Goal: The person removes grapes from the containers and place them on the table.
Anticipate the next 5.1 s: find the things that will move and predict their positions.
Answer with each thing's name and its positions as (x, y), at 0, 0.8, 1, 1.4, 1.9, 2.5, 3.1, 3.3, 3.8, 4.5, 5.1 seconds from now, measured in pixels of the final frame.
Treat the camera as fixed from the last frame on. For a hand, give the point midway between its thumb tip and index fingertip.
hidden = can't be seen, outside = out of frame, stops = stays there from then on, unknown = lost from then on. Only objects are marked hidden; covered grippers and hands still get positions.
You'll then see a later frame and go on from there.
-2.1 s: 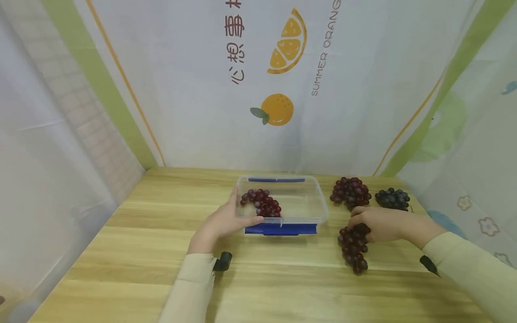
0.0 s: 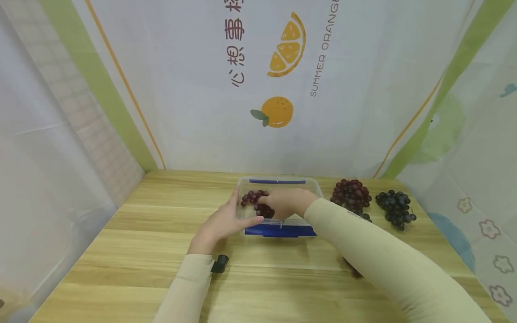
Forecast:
red grape bunch: (259, 204) (259, 203) (259, 202) (258, 202) (256, 204) (264, 203) (270, 192) (270, 196) (273, 194) (277, 179) (290, 173)
right hand: (260, 212) (265, 217) (264, 217) (262, 216) (264, 216) (261, 201) (265, 188) (265, 185) (268, 177) (273, 160) (288, 152)

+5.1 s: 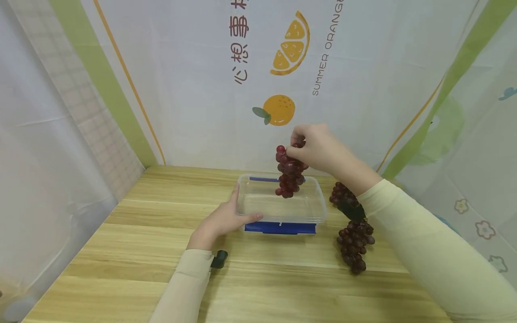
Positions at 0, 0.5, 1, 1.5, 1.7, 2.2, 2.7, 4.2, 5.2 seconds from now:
red grape bunch: (290, 170) (324, 170) (360, 184) (398, 212) (404, 220) (415, 240) (423, 246) (409, 254) (408, 258)
right hand: (289, 150) (324, 148) (364, 162) (404, 190) (410, 201) (422, 220) (430, 229) (406, 249) (402, 248)

